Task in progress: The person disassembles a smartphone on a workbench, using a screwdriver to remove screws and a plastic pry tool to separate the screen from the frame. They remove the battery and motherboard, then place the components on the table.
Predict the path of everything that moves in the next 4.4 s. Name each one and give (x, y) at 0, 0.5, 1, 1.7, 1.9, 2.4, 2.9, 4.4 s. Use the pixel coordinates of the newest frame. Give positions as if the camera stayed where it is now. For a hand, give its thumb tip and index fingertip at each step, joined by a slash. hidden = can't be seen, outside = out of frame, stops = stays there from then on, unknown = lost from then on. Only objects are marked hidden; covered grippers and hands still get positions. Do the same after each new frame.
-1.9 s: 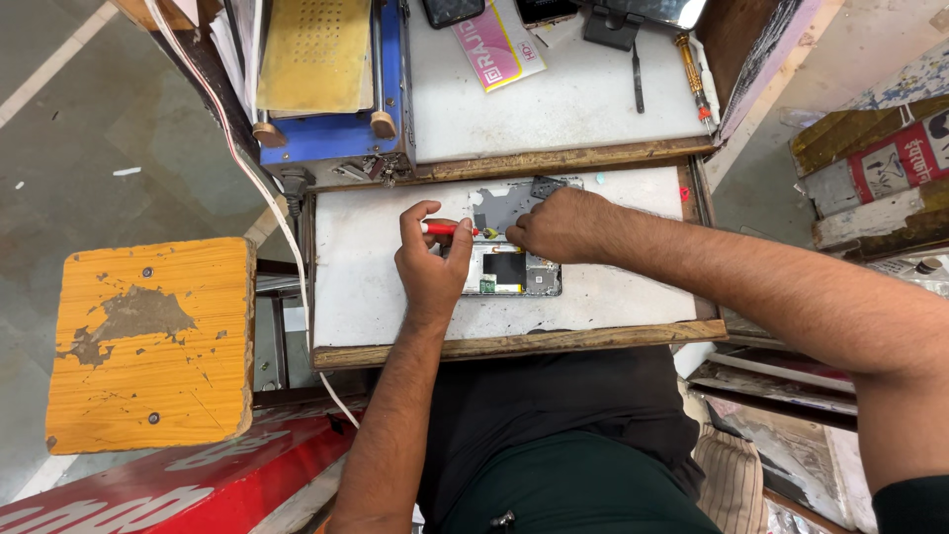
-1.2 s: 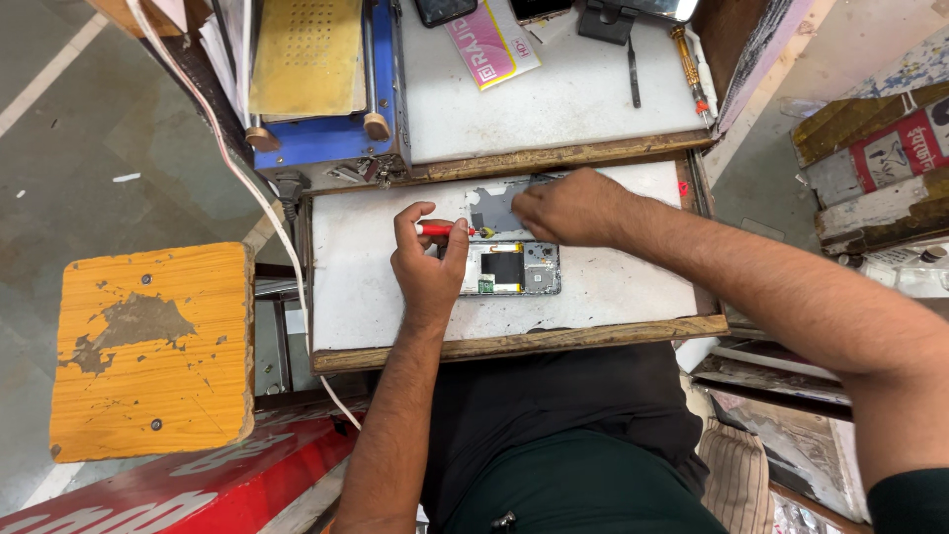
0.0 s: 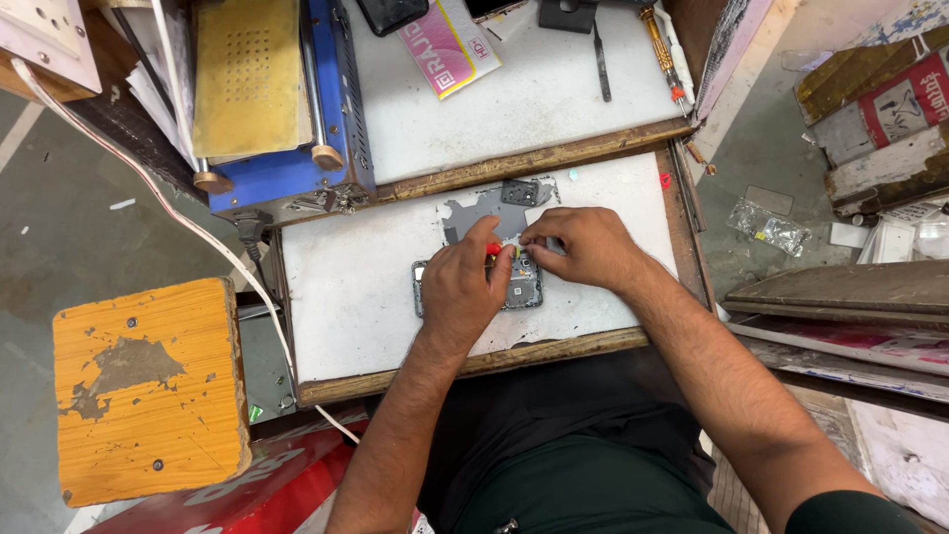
red-handled screwdriver: (495, 249) (506, 235) hidden hidden hidden hidden (493, 237) (535, 255)
left hand: (512, 251)/(492, 220) (525, 235)/(502, 197) (523, 241)/(540, 211) (531, 225)/(508, 201) (535, 233)/(530, 204) (545, 243)/(554, 211) (512, 237)/(486, 212) (557, 259)/(538, 230)
right hand: (532, 253)/(528, 244) (528, 251)/(531, 240) (533, 250)/(532, 241) (529, 237)/(529, 226) (526, 238)/(524, 227) (540, 249)/(531, 233) (547, 251)/(537, 241) (561, 244)/(552, 234)

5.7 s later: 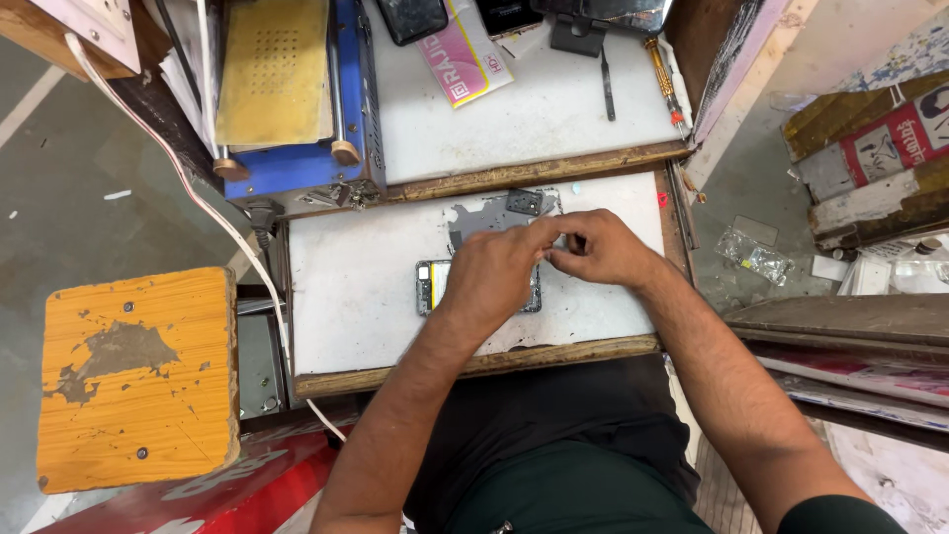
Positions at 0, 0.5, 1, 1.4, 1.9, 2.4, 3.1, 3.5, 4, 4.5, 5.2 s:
red-handled screwdriver: hidden hidden (527, 242) (479, 247) (425, 253) (416, 261) (417, 260) (415, 257) (407, 257) (484, 278) (489, 272)
left hand: (547, 247)/(555, 222) (541, 259)/(562, 231) (538, 251)/(543, 218) (543, 246)/(528, 220) (439, 239)/(414, 227) (424, 251)/(399, 246) (427, 249)/(400, 244) (424, 247)/(398, 241) (415, 245)/(390, 240) (498, 283)/(481, 252) (507, 273)/(490, 244)
right hand: (549, 257)/(535, 236) (550, 255)/(537, 238) (545, 256)/(534, 242) (542, 258)/(534, 243) (537, 267)/(537, 259) (538, 269)/(549, 262) (546, 272)/(560, 263) (542, 259)/(551, 251) (507, 218)/(504, 210) (563, 261)/(546, 252) (553, 264)/(536, 259)

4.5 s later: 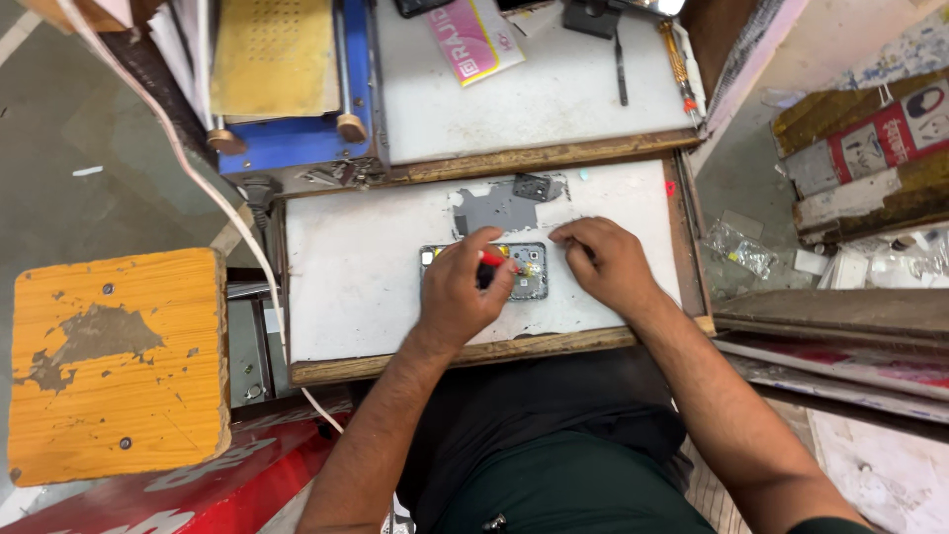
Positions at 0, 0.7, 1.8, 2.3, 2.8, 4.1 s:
left hand: (510, 267)/(495, 235) (520, 256)/(506, 227) (548, 282)/(557, 266) (543, 277)/(554, 272) (543, 289)/(566, 268) (521, 270)/(497, 240)
right hand: (574, 246)/(557, 236) (564, 249)/(547, 243) (552, 265)/(534, 250) (546, 272)/(536, 257) (552, 295)/(545, 273) (548, 291)/(544, 276)

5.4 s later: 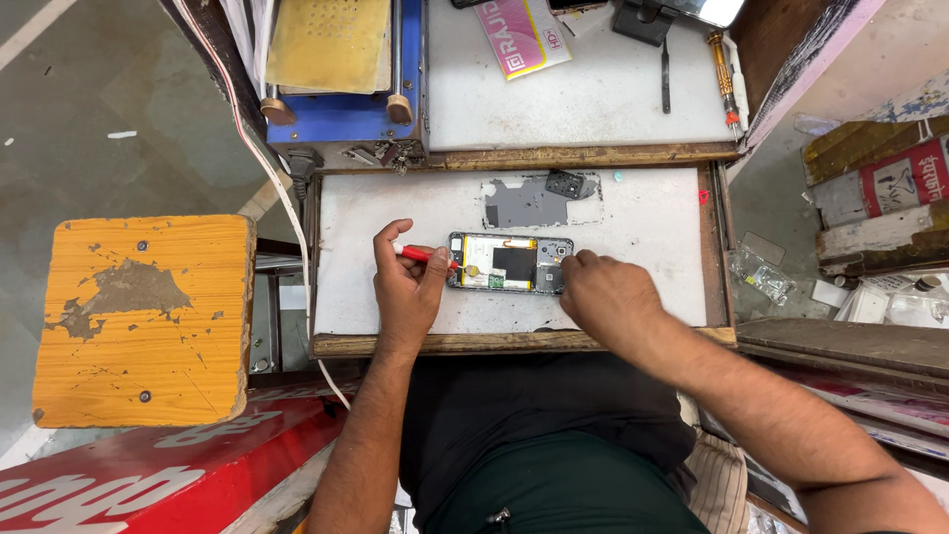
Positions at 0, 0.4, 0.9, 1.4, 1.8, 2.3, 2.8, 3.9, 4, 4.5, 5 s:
red-handled screwdriver: (430, 258) (433, 262) (403, 251) (411, 262) (424, 277) (470, 283) (385, 253) (406, 250) stops
smartphone with back cover removed: (510, 264) (510, 264) (510, 264) (521, 269) (519, 268) (521, 266) (522, 278) (552, 224) (554, 224) (541, 235) (537, 237)
left hand: (441, 250)/(411, 224) (444, 254)/(417, 223) (407, 244)/(369, 215) (413, 256)/(376, 224) (434, 276)/(404, 247) (480, 292)/(468, 258) (399, 250)/(351, 207) (506, 217)/(488, 177) (510, 222)/(494, 183) (412, 192)/(400, 180) (379, 164)/(367, 166)
right hand: (574, 288)/(584, 277) (558, 201)/(558, 197) (573, 273)/(570, 239) (562, 306)/(557, 251) (559, 306)/(556, 252) (560, 305)/(556, 253) (563, 292)/(559, 253) (587, 237)/(584, 239) (594, 232)/(586, 237) (583, 237)/(576, 240) (578, 240)/(569, 231)

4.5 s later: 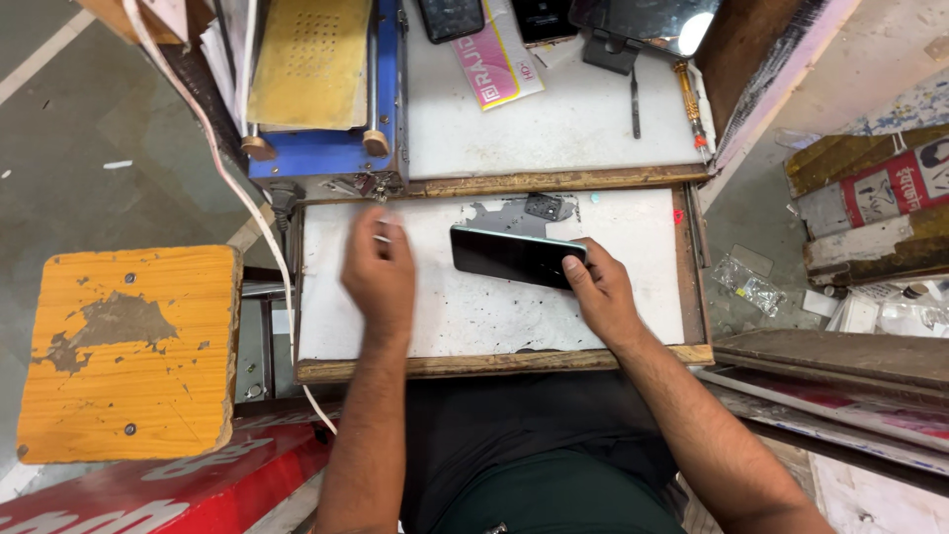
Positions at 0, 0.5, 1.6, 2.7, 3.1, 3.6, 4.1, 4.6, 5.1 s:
smartphone with back cover removed: (519, 258) (511, 261) (510, 260) (513, 260) (509, 260) (507, 260) (510, 260) (545, 260) (512, 259)
left hand: (396, 218)/(383, 207) (363, 192)/(351, 194) (395, 199)/(390, 191) (457, 235)/(457, 206) (531, 265)/(553, 246) (534, 263)/(553, 246) (551, 266)/(547, 263) (538, 253)/(550, 254) (509, 218)/(515, 210)

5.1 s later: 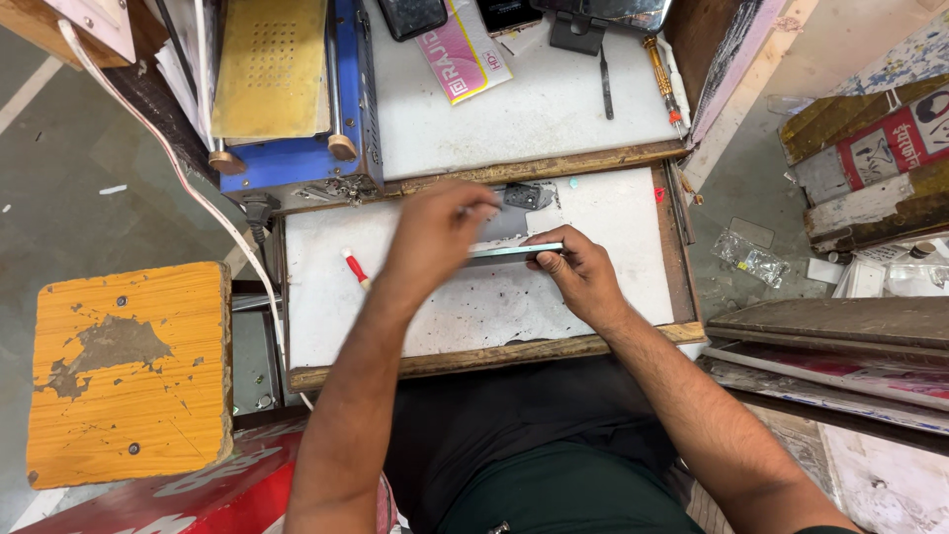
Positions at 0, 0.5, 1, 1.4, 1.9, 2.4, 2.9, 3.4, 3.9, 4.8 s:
smartphone with back cover removed: (497, 254) (536, 266) (540, 268) (542, 277) (542, 276) (539, 268) (515, 240) (488, 206) (433, 236) (443, 232)
small SIM card tray: hidden hidden hidden hidden (500, 235) (484, 224) (465, 211) stops
left hand: (488, 213)/(493, 204) (464, 225)/(461, 210) (507, 229)/(507, 235) (508, 239)/(504, 248) (498, 236)/(494, 245) (480, 218)/(478, 221) (381, 290)/(357, 264) (459, 224)/(432, 197) (431, 222)/(372, 186) (467, 225)/(392, 191)
right hand: (537, 252)/(530, 245) (554, 209)/(551, 212) (508, 218)/(510, 212) (507, 229)/(503, 221) (511, 222)/(508, 218) (511, 214)/(510, 214) (543, 172)/(532, 175) (557, 211)/(545, 196) (487, 287)/(469, 260) (498, 282)/(482, 259)

